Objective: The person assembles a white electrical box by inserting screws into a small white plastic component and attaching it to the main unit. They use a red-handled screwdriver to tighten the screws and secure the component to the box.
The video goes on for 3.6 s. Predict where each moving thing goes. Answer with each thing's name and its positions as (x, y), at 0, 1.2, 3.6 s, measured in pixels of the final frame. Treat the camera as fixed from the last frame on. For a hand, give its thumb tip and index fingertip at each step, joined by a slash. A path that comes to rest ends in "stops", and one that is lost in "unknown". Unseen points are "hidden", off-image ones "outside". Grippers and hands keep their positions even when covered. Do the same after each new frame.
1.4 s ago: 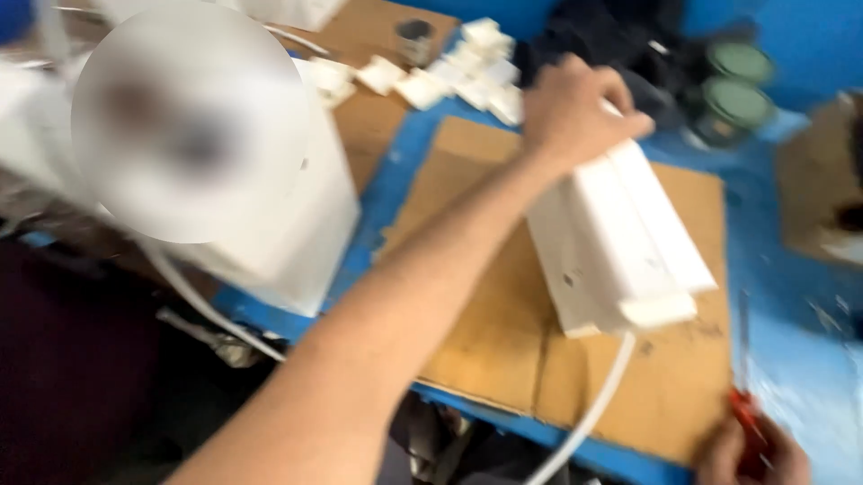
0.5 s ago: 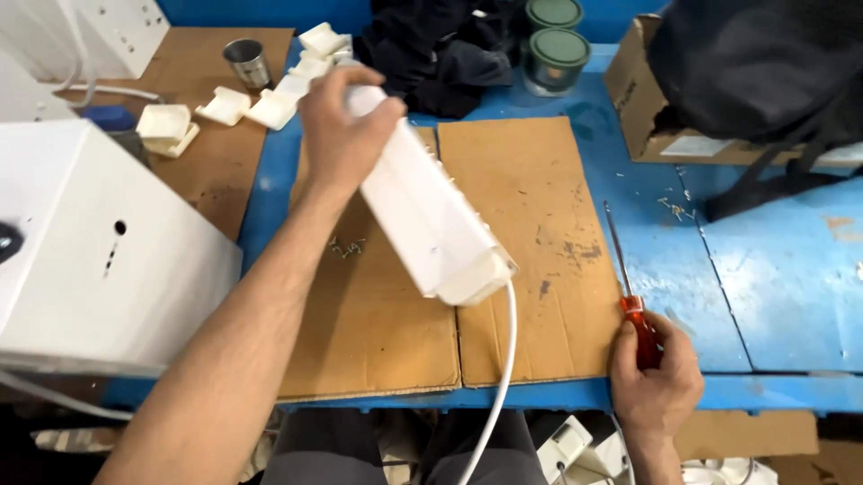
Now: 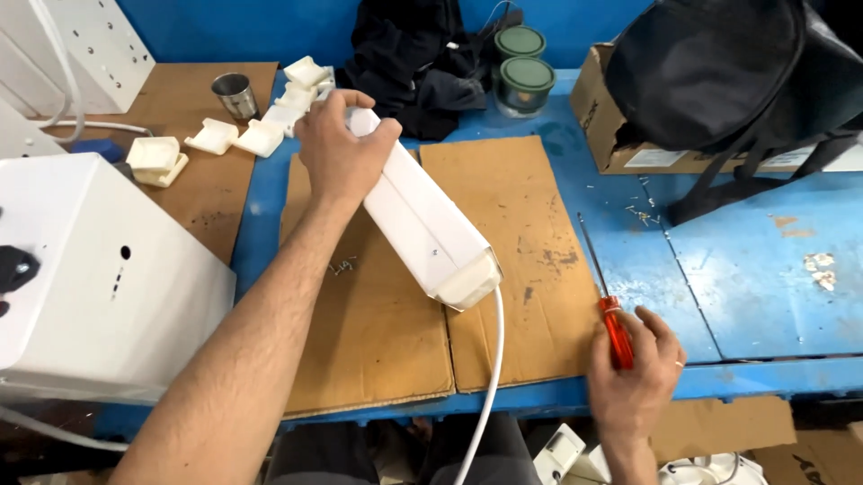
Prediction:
white electrical box with cream terminal cover: (421, 216) (448, 208) outside
red-handled screwdriver: (611, 314) (646, 321) (646, 321)
left hand: (392, 129)/(369, 103) (436, 112)/(424, 105) outside
right hand: (601, 319)/(621, 310) (519, 257)/(492, 303) outside

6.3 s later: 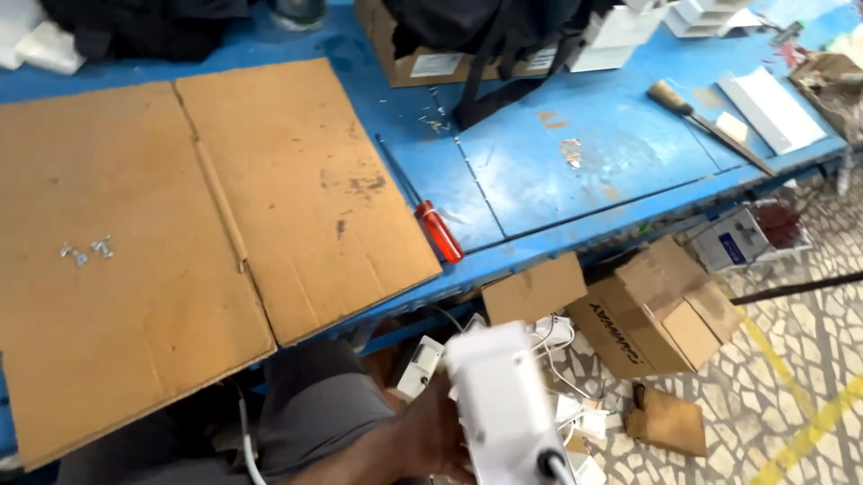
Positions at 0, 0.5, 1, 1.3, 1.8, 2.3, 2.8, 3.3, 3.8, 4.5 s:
white electrical box with cream terminal cover: (502, 404) (501, 381) (497, 327) (585, 294) (760, 136) (718, 101) (712, 82) (709, 111) (709, 111) hidden
left hand: (452, 359)/(494, 409) (457, 405)/(498, 418) (447, 281)/(476, 282) (550, 285)/(516, 255) (559, 241)/(555, 187) (524, 232)/(544, 191) (522, 238)/(543, 194) (529, 245)/(551, 205) (458, 253)/(454, 233) outside

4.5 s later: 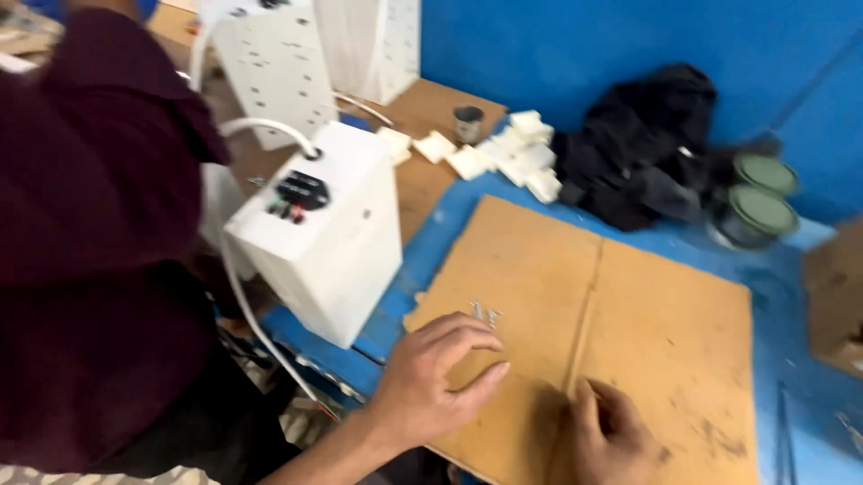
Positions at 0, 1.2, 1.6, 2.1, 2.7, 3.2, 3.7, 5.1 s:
white electrical box with black terminal block: (328, 232) (313, 224) (361, 216) (399, 263) (406, 308) (469, 363) (616, 338) (668, 344)
left hand: (502, 372)/(494, 351) (297, 205)/(215, 118) (358, 228)/(317, 143) (370, 365)/(356, 318) (295, 300)/(358, 312) (428, 347)/(421, 324) (647, 333)/(583, 281) (461, 304)/(462, 291)
right hand: (582, 388)/(589, 384) (562, 366)/(572, 366) (543, 347)/(563, 339) (459, 178)/(472, 189) (478, 265)/(468, 251) (543, 449)/(558, 408) (694, 469)/(686, 433) unknown

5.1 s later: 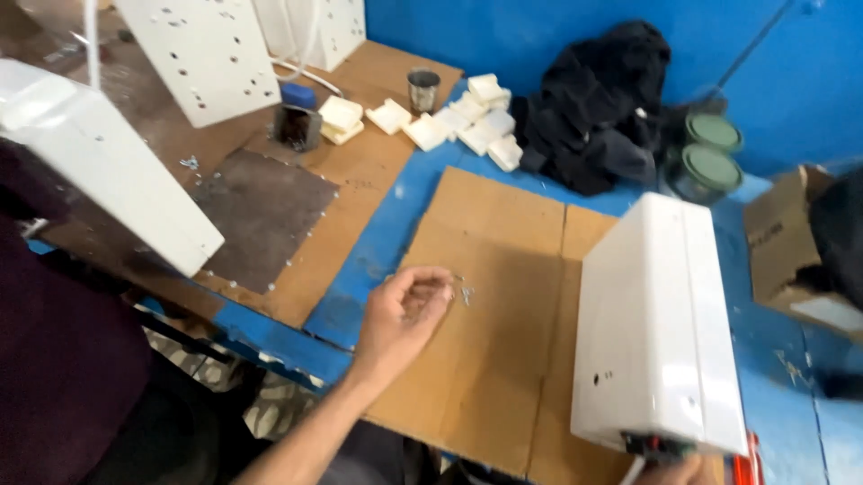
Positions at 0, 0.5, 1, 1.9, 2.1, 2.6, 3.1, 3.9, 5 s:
small white plastic cover: (426, 131) (419, 120) (408, 169) (419, 200) (430, 192) (478, 328) (480, 336) (483, 343) (480, 344)
left hand: (446, 295)/(446, 281) (430, 156)/(429, 138) (432, 207)/(418, 188) (434, 255)/(428, 219) (437, 258)/(434, 222) (462, 325)/(468, 308) (463, 328)/(465, 316) (442, 282)/(443, 272) (487, 324)/(484, 320)

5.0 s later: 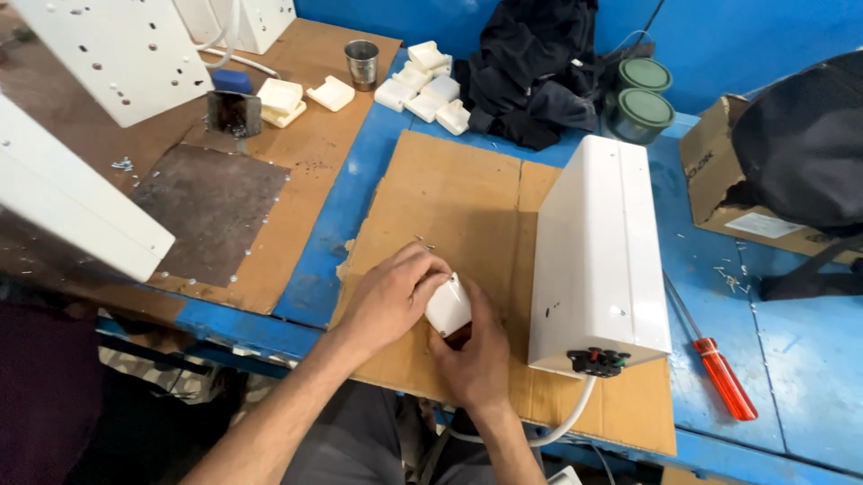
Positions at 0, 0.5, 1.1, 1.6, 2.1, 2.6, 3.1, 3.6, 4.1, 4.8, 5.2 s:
small metal screw: (452, 278) (452, 283) (394, 330) (402, 330) (401, 326) (400, 322) (413, 311) (427, 300) (441, 289) (456, 280) (456, 282)
left hand: (445, 276)/(442, 273) (434, 271)/(437, 263) (410, 278)/(411, 271) (405, 340)/(398, 325) (403, 329)/(395, 325) (393, 323)/(397, 314) (396, 323)/(390, 320) (397, 334)/(384, 317) (432, 295)/(433, 290) (452, 285)/(454, 273) (437, 278)/(441, 264)

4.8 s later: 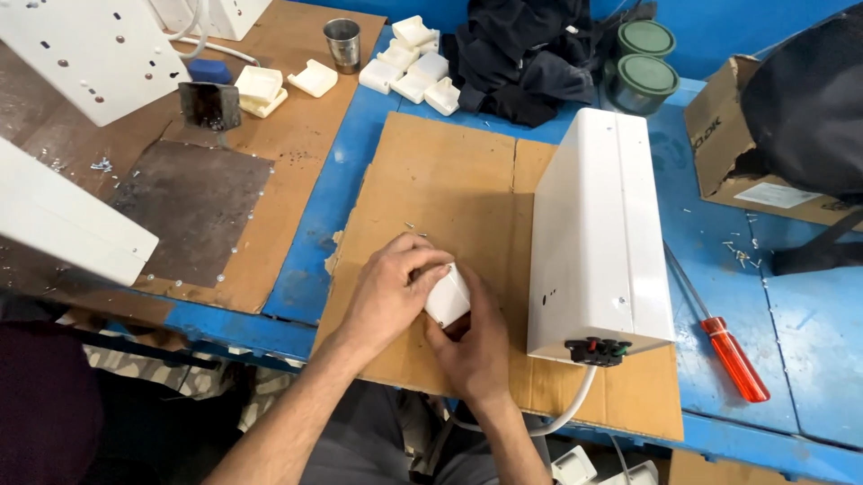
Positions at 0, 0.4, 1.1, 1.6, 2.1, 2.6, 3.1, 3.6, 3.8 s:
small metal screw: (450, 267) (451, 269) (407, 314) (402, 286) (388, 278) hidden hidden hidden hidden
left hand: (446, 272)/(448, 259) (430, 266)/(434, 251) (392, 295)/(417, 285) (395, 290)/(406, 265) (388, 282)/(397, 266) (379, 274)/(388, 256) (377, 272)/(379, 272) (394, 269)/(393, 253) (434, 277)/(432, 254)
right hand: (427, 317)/(459, 266) (430, 319)/(459, 267) (445, 324)/(442, 289) (458, 300)/(472, 272) (460, 302)/(470, 275) (461, 299)/(471, 273) (459, 300)/(471, 274) (460, 298)/(471, 273) (455, 305)/(466, 276)

